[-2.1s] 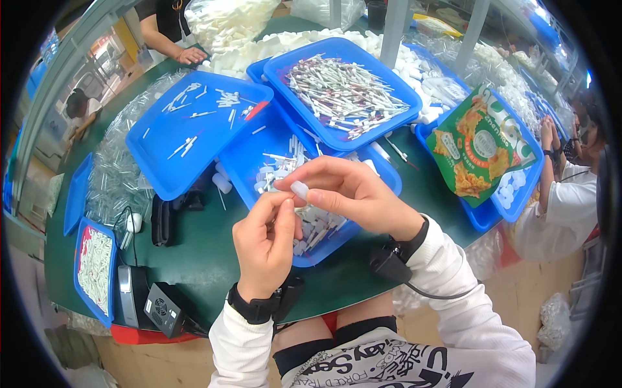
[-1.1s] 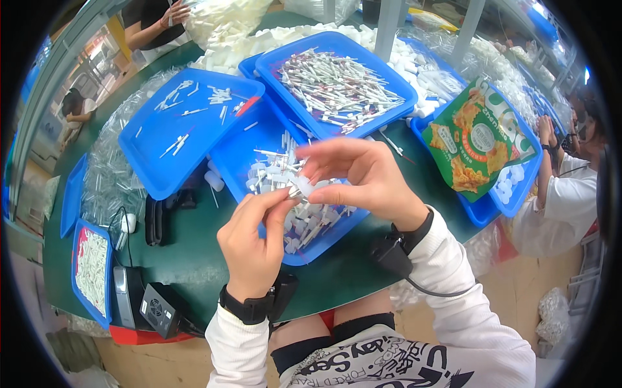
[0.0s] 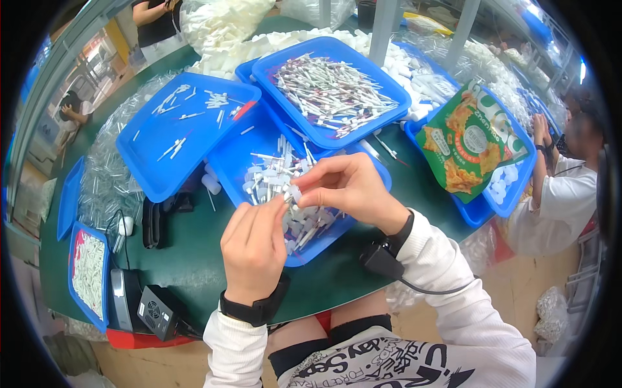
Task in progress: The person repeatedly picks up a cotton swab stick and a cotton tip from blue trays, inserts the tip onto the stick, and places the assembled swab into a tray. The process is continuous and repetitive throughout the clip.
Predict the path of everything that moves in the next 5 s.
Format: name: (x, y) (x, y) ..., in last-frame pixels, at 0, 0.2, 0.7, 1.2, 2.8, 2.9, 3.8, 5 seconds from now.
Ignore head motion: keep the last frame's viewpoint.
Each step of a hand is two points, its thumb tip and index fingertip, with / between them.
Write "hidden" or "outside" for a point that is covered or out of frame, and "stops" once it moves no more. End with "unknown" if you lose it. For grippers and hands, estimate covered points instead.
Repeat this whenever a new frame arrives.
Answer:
thin white swab stick: hidden hidden hidden (314, 137) hidden hidden (281, 193) (281, 195)
left hand: (279, 206)/(280, 199) (279, 205)/(280, 199) (274, 196)/(275, 187) (246, 195)/(249, 174) (280, 200)/(288, 198) (280, 200)/(288, 199) (276, 202)/(278, 192) (268, 204)/(270, 194)
right hand: (304, 202)/(296, 186) (302, 204)/(295, 187) (347, 108)/(342, 105) (321, 150)/(318, 144) (524, 170)/(532, 166) (524, 169)/(532, 164) (293, 203)/(283, 173) (300, 210)/(291, 182)

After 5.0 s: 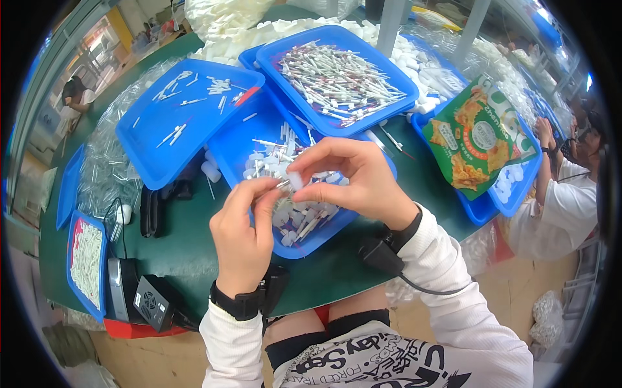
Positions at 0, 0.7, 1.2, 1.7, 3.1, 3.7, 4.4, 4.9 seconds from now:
left hand: (269, 193)/(272, 182) (274, 194)/(279, 185) (273, 185)/(272, 171) (251, 182)/(247, 162) (258, 186)/(255, 170) (231, 178)/(248, 155) (275, 194)/(282, 188) (277, 195)/(279, 188)
right hand: (302, 200)/(294, 170) (308, 189)/(299, 165) (516, 159)/(521, 155) (493, 158)/(501, 156) (337, 102)/(337, 100) (278, 199)/(275, 186) (297, 181)/(281, 164) (294, 188)/(280, 171)

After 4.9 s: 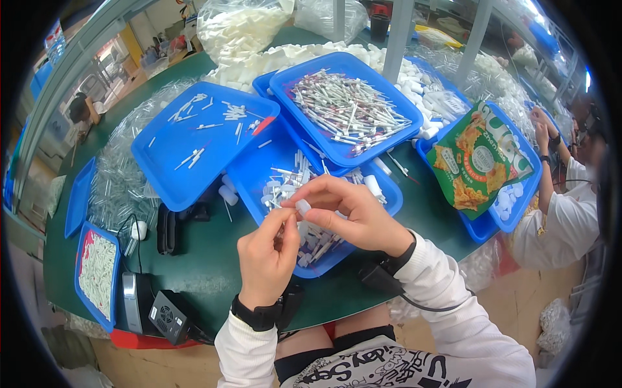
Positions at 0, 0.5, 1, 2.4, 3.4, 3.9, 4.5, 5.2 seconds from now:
left hand: (293, 220)/(295, 214) (293, 221)/(293, 213) (293, 223)/(299, 222) (284, 225)/(293, 218) (272, 211)/(269, 194) (308, 235)/(313, 223) (297, 235)/(312, 209) (243, 211)/(268, 191)
right hand: (309, 215)/(296, 199) (311, 220)/(298, 197) (311, 223)/(301, 199) (312, 225)/(304, 206) (355, 122)/(354, 118) (351, 236)/(356, 215) (498, 185)/(505, 182) (307, 197)/(296, 171)

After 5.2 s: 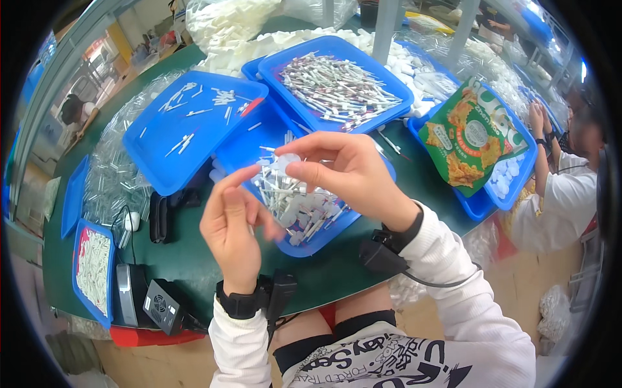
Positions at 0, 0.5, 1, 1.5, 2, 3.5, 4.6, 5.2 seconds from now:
translucent white plastic cap: (289, 164) (290, 181) (293, 182) (294, 186) (295, 192) (297, 183) (293, 188) (298, 194)
left hand: (229, 188)/(255, 168) (272, 194)/(286, 191) (286, 201)/(297, 197) (283, 201)/(291, 197) (288, 206)/(294, 198) (277, 200)/(279, 182) (273, 198)/(277, 194) (277, 201)/(282, 196)
right hand: (294, 171)/(282, 147) (296, 183)/(291, 168) (301, 179)/(285, 173) (301, 197)/(285, 174) (303, 206)/(286, 182) (307, 197)/(291, 167) (301, 196)/(289, 178) (304, 202)/(299, 188)

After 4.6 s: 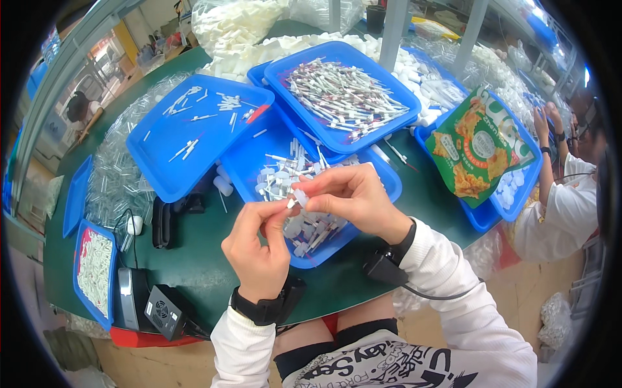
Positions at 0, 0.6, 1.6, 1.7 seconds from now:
right hand: (308, 206)/(296, 187) (310, 212)/(306, 197) (363, 157)/(362, 130) (379, 147)/(379, 124)

